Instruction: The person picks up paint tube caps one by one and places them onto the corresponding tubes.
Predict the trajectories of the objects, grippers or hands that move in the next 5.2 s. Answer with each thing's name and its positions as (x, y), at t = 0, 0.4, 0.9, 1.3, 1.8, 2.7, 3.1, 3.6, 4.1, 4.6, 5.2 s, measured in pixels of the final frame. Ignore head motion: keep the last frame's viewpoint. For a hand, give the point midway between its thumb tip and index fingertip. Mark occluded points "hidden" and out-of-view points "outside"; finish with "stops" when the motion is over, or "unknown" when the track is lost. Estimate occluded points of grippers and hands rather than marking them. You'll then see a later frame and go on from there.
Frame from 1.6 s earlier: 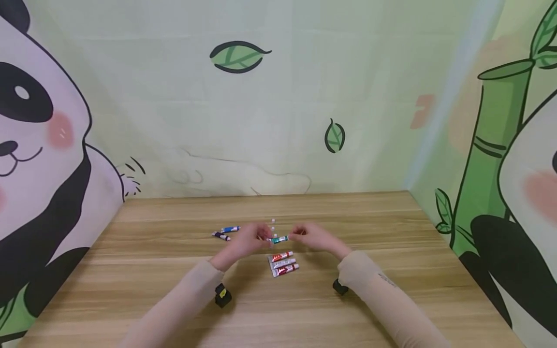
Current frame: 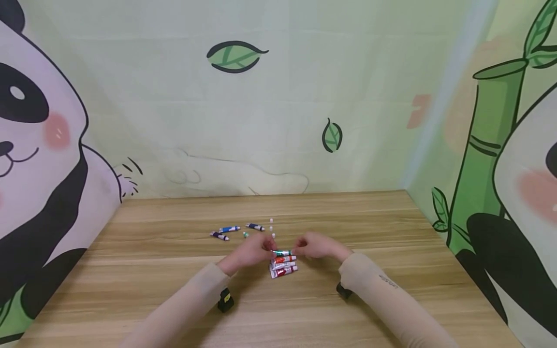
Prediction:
light green paint tube: (246, 235) (246, 235) (246, 235) (246, 235) (246, 235) (256, 236) (257, 237) (253, 219) (250, 202) (257, 194) (272, 194)
small white cap: hidden hidden (268, 244) (268, 244) (268, 244) (270, 244) (277, 228) (288, 208) (299, 196) (303, 188) (297, 186)
left hand: (273, 247) (273, 247) (260, 245) (239, 243) (234, 242) (254, 234) (255, 235) (251, 218) (250, 202) (258, 195) (273, 195)
right hand: (290, 247) (289, 246) (286, 242) (274, 239) (264, 237) (267, 239) (274, 233) (284, 206) (294, 195) (298, 189) (292, 187)

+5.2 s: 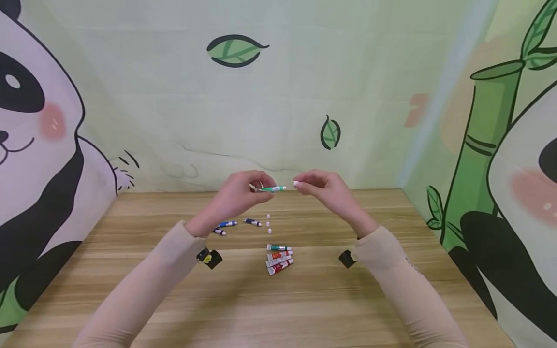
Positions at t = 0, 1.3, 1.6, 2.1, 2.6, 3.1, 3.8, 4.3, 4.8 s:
small white cap: (296, 183) (292, 190) (293, 190) (289, 190) (290, 193) hidden hidden hidden hidden
right hand: (290, 183) (287, 189) (287, 190) (284, 188) (284, 195) (286, 199) (290, 197) (289, 196) (285, 197)

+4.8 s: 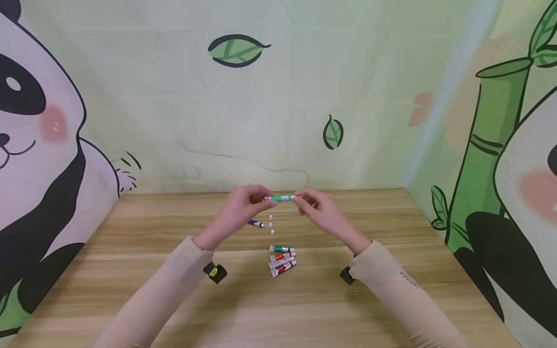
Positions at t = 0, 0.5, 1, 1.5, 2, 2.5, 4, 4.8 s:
light green paint tube: (280, 198) (280, 202) (281, 212) (281, 227) (280, 237) stops
left hand: (273, 200) (270, 200) (269, 210) (268, 222) (268, 232) (268, 235) (240, 222) (221, 225)
right hand: (288, 198) (288, 201) (288, 210) (288, 223) (288, 233) (287, 237) (289, 229) (275, 222)

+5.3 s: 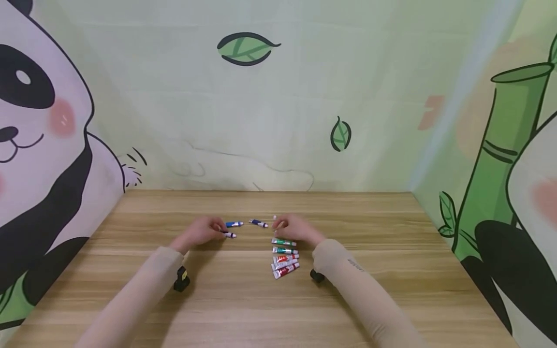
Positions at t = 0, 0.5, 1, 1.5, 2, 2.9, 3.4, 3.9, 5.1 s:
purple paint tube: (227, 234) (229, 233) (229, 233) (227, 233) (223, 203) (237, 151) (261, 158) (275, 164) (278, 171)
small white cap: (275, 233) (275, 233) (283, 227) (290, 220) (297, 213) (315, 163) (305, 160) (297, 165) (297, 171)
left hand: (227, 229) (228, 230) (228, 231) (227, 231) (225, 202) (238, 157) (259, 163) (270, 168) (275, 176)
right hand: (271, 227) (271, 229) (273, 229) (278, 227) (293, 211) (308, 165) (299, 162) (292, 167) (293, 173)

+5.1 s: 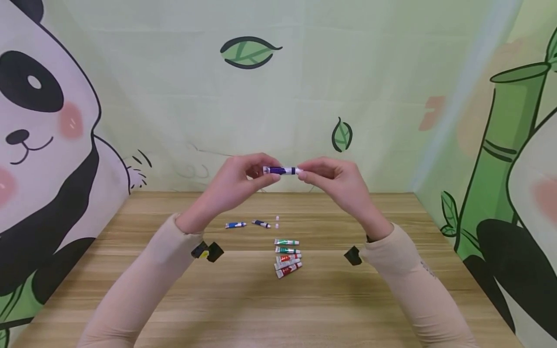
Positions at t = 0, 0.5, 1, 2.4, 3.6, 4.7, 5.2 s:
purple paint tube: (280, 170) (279, 173) (283, 178) (282, 181) (287, 191) (284, 219) (283, 229)
left hand: (277, 175) (277, 178) (279, 181) (280, 184) (280, 191) (280, 216) (279, 225)
right hand: (295, 173) (295, 176) (295, 179) (293, 183) (292, 190) (292, 217) (290, 226)

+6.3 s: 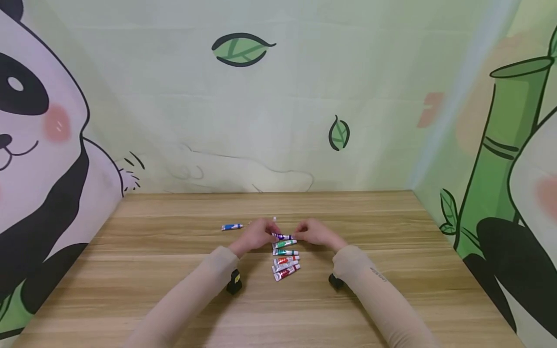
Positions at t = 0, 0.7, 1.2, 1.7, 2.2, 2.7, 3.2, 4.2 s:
left hand: (277, 233) (274, 231) (259, 226) (245, 222) (235, 220) (232, 222) stops
right hand: (290, 231) (290, 230) (290, 228) (291, 228) (291, 228) (291, 226) (287, 218) (272, 219)

